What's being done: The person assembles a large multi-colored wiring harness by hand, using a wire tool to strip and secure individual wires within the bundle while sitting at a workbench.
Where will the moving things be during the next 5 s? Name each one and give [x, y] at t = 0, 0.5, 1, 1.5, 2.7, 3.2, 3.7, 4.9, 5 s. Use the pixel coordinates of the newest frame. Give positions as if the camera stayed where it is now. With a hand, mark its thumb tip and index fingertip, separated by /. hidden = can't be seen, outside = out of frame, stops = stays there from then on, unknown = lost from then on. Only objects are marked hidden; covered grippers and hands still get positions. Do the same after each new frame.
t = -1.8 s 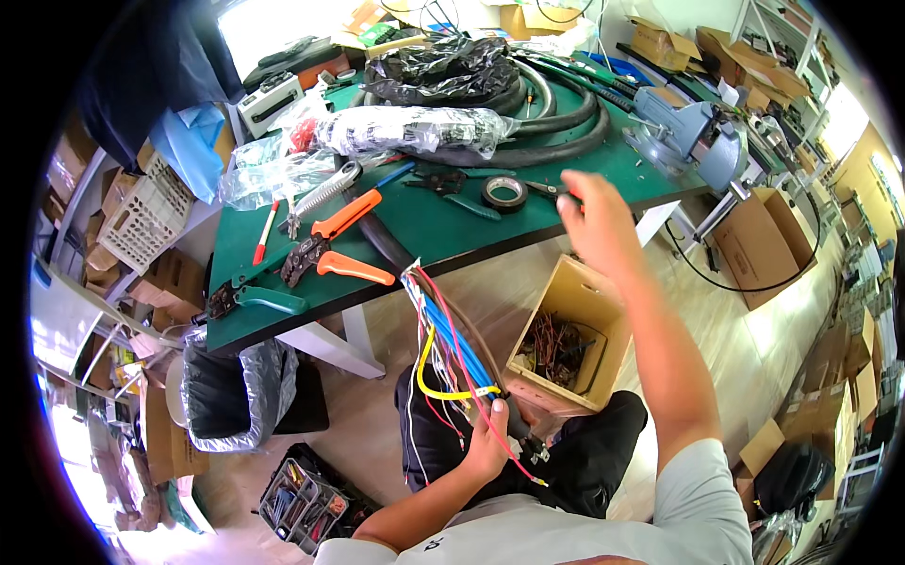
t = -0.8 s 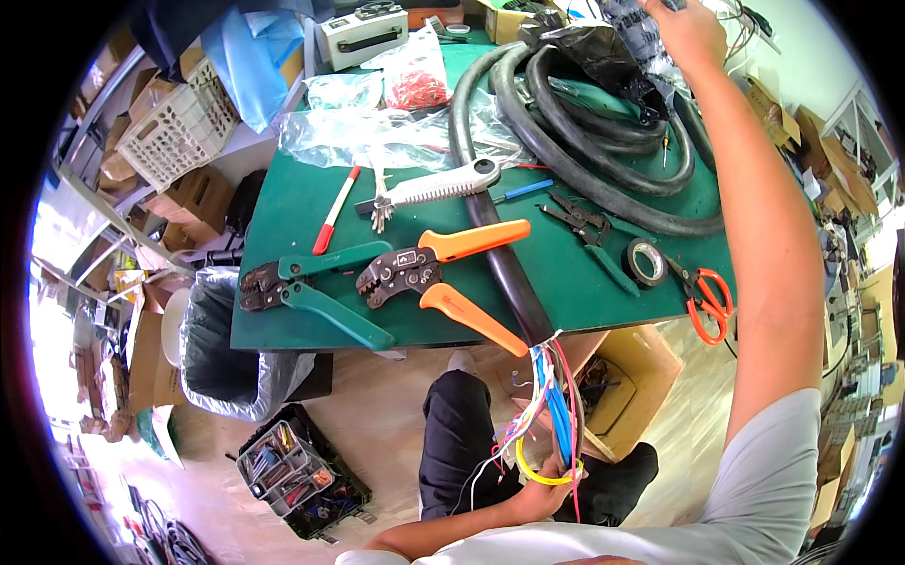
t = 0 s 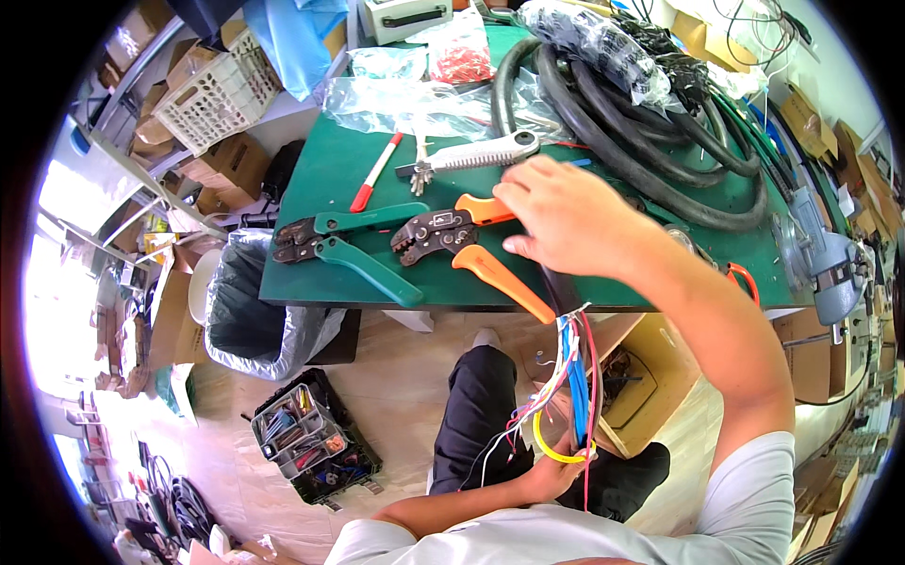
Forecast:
multi-colored wiring harness cable: [577, 379] [588, 375] [604, 384] [605, 388] [573, 389] [560, 386] [560, 386] [564, 382] [585, 406]
black heat-shrink sleeve: hidden hidden hidden hidden [599, 462] [580, 446] [580, 446] [584, 441] [600, 460]
orange-handled crimping tool: [464, 237] [523, 92] [624, 243] stops
clear plastic bag: [417, 107] [417, 107] [451, 34] [428, 121] stops
yellow and black needle-nose pliers: hidden hidden [434, 97] hidden [659, 531] [615, 489] [615, 517] [599, 500] [602, 497]
left hand: [590, 458]/[592, 440] [596, 453]/[599, 439] [603, 452]/[603, 439] [603, 459]/[601, 448] [593, 436]/[606, 444] [555, 532]/[551, 513] [581, 554]/[570, 549] [582, 428]/[575, 408] [592, 446]/[592, 428]
right hand: [510, 238]/[516, 200] [581, 84]/[583, 55] [480, 35]/[495, 36] [414, 103]/[437, 99] [633, 550]/[632, 546] [591, 528]/[590, 531] [590, 549]/[585, 552] [591, 521]/[588, 512] [592, 523]/[590, 511]

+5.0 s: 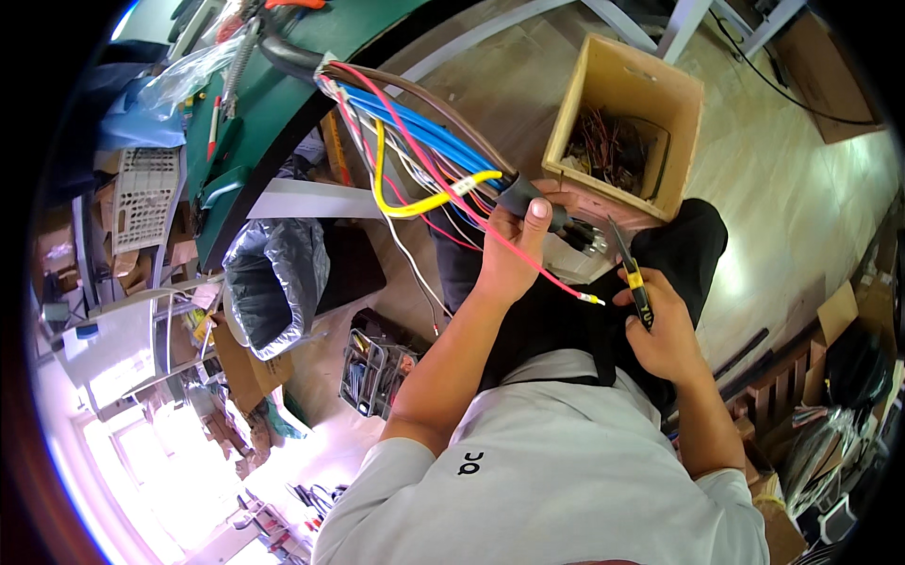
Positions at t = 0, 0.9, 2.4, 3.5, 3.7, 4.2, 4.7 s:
multi-colored wiring harness cable: [424, 137] [442, 145] [435, 155] [453, 163] [451, 165] [452, 173] [454, 184]
black heat-shrink sleeve: [526, 199] [575, 237] [570, 258] [581, 281] [580, 285] [566, 295] [552, 306]
yellow and black needle-nose pliers: [633, 275] [630, 300] [616, 305] [638, 332] [645, 335] [642, 350] [649, 362]
left hand: [542, 199]/[553, 184] [490, 179]/[565, 194] [474, 196]/[551, 197] [478, 194]/[561, 205] [468, 196]/[560, 210] [482, 198]/[565, 217] [474, 210]/[563, 229]
right hand: [636, 319]/[624, 302] [664, 356]/[671, 337] [646, 354]/[643, 279] [675, 383]/[662, 306] [680, 387]/[664, 307] [673, 398]/[660, 317] [670, 413]/[659, 327]

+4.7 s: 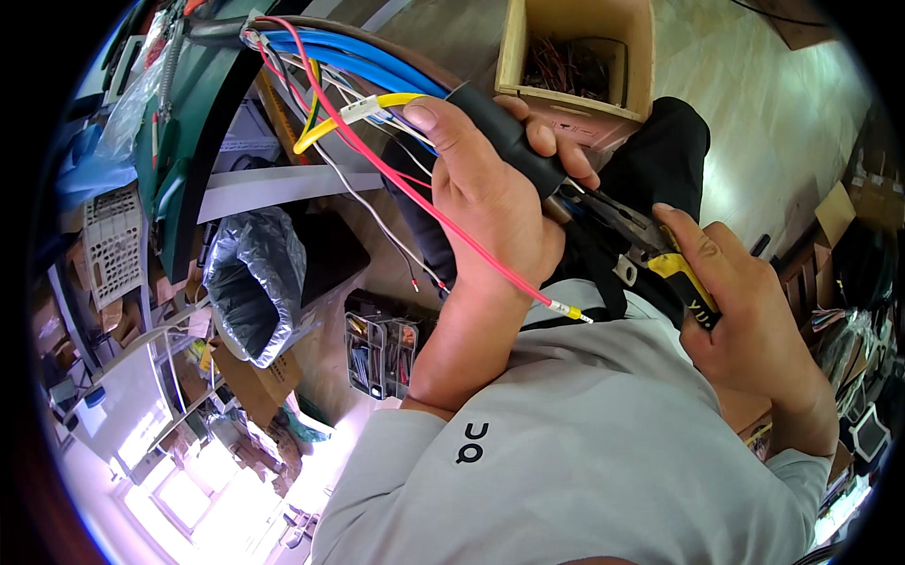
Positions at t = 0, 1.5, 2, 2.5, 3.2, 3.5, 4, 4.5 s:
multi-colored wiring harness cable: [368, 68] [343, 47] [352, 52] [361, 56] [379, 47] [387, 43] [401, 34] [407, 61]
black heat-shrink sleeve: [506, 138] [495, 79] [501, 93] [488, 97] [513, 122] [519, 128] [528, 132] [512, 138]
yellow and black needle-nose pliers: [660, 256] [648, 213] [649, 226] [690, 278] [720, 213] [703, 52] outside hidden
left hand: [403, 99]/[518, 109] [406, 42]/[507, 65] [410, 51]/[505, 75] [397, 87]/[510, 73] [436, 88]/[484, 72] [430, 93]/[500, 77] [445, 89]/[515, 77] [429, 96]/[489, 75]
right hand: [699, 313]/[663, 207] [674, 276]/[671, 190] [673, 288]/[663, 201] [699, 316]/[708, 252] [726, 254]/[705, 230] [717, 105]/[695, 69] unknown

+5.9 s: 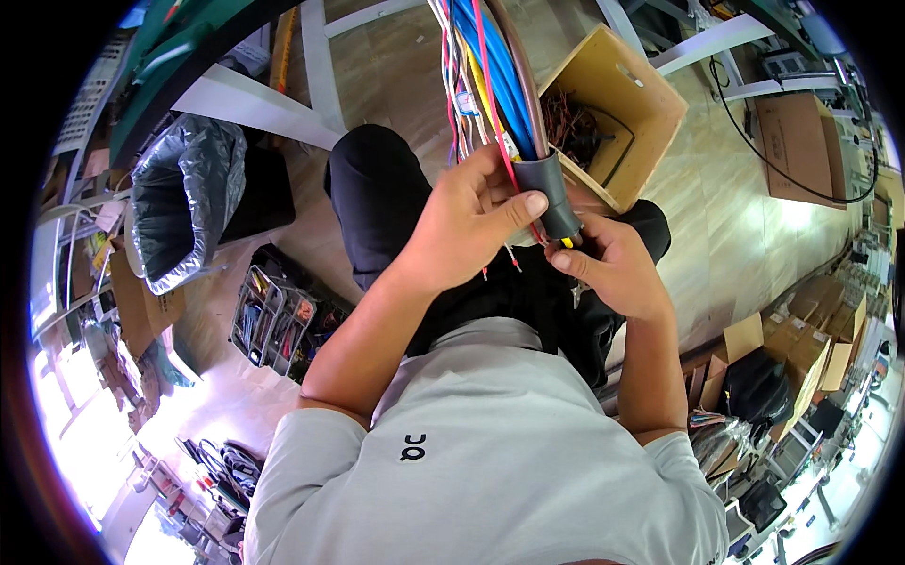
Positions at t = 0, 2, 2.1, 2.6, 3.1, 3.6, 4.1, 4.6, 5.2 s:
multi-colored wiring harness cable: [498, 85] [486, 79] [483, 79] [486, 78] [484, 81] [485, 82] [479, 83] [461, 73] [483, 69]
black heat-shrink sleeve: [547, 198] [543, 204] [543, 202] [546, 202] [545, 188] [543, 195] [541, 199] [526, 200] [544, 194]
left hand: [545, 198]/[534, 162] [555, 161]/[570, 181] [555, 161]/[570, 182] [549, 159]/[569, 179] [579, 216]/[582, 189] [589, 258]/[580, 214] [549, 191]/[566, 206] [551, 220]/[551, 201] [518, 208]/[507, 194]
right hand: [553, 257]/[560, 244] [553, 267]/[584, 245] [554, 268]/[582, 246] [563, 275]/[590, 238] [581, 268]/[592, 240] [589, 266]/[606, 249] [593, 262]/[607, 245] [556, 274]/[583, 259] [558, 257]/[573, 231]

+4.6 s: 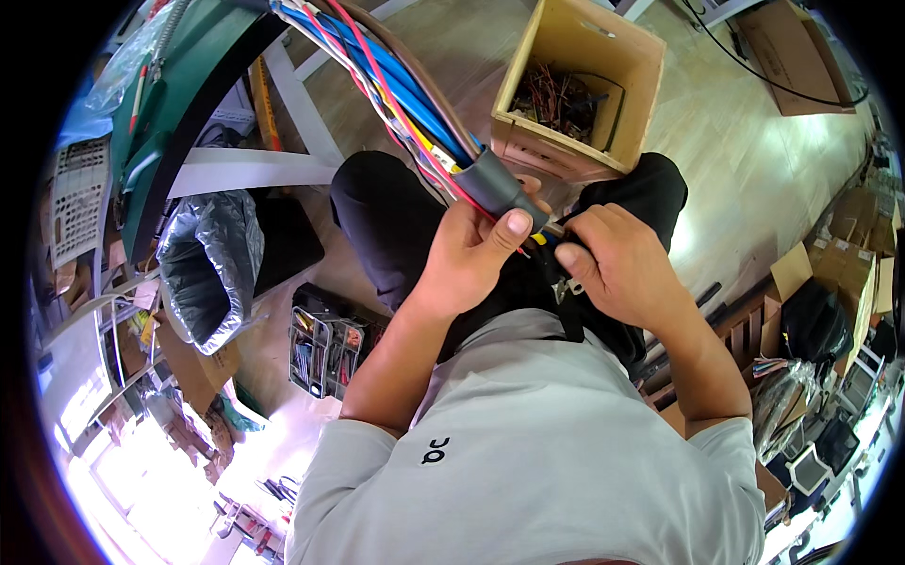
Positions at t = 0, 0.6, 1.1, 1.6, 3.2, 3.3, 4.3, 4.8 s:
multi-colored wiring harness cable: [399, 92] [426, 78] [429, 86] [408, 81] [391, 80] stops
black heat-shrink sleeve: [499, 194] [527, 179] [519, 178] [520, 176] [499, 175] [501, 177] [515, 178] [507, 180]
left hand: [524, 208]/[531, 186] [495, 203]/[486, 191] [507, 191]/[507, 177] [302, 140]/[325, 114] [426, 167]/[425, 155] [476, 172]/[490, 168] [536, 151]/[551, 171] [536, 150]/[538, 163]
right hand: [555, 258]/[581, 237] [556, 240]/[567, 209] [561, 225]/[565, 207] [560, 223]/[564, 201] [558, 227]/[563, 217] [556, 227]/[564, 215] [577, 234]/[590, 242] [561, 255]/[597, 247]

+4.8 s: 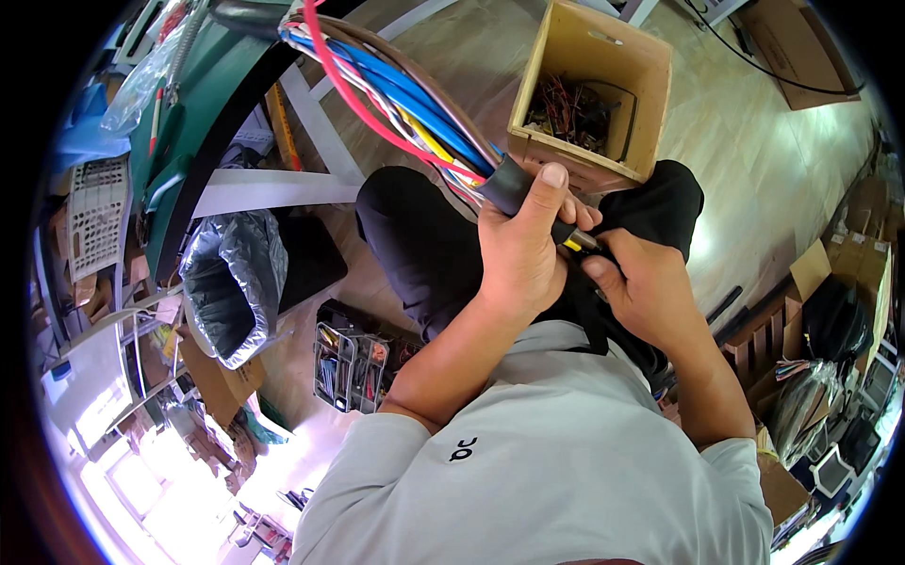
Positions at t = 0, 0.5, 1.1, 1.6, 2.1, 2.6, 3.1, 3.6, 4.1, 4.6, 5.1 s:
multi-colored wiring harness cable: [407, 106] [411, 106] [374, 108] [364, 102] [360, 102] [366, 99] [367, 96] [355, 100] [372, 100] [386, 93] [393, 93]
black heat-shrink sleeve: [526, 198] [527, 197] [486, 187] [479, 175] [478, 178] [481, 173] [474, 174] [471, 180] [483, 182] [480, 182] [496, 171]
left hand: [553, 167]/[555, 179] [548, 157]/[560, 183] [504, 146]/[514, 172] [492, 133]/[514, 168] [493, 141]/[512, 160] [483, 133]/[498, 146] [474, 129]/[491, 153] [464, 133]/[491, 160] [490, 133]/[509, 160] [505, 153]/[512, 169] [336, 80]/[329, 99]
right hand: [582, 268]/[616, 259] [602, 273]/[640, 282] [596, 282]/[636, 288] [577, 232]/[593, 206] [539, 213]/[552, 196] [583, 254]/[598, 229] [555, 313]/[570, 285] [553, 282]/[568, 280] [566, 288]/[578, 280] [556, 260]/[569, 250] [556, 240]/[573, 237]

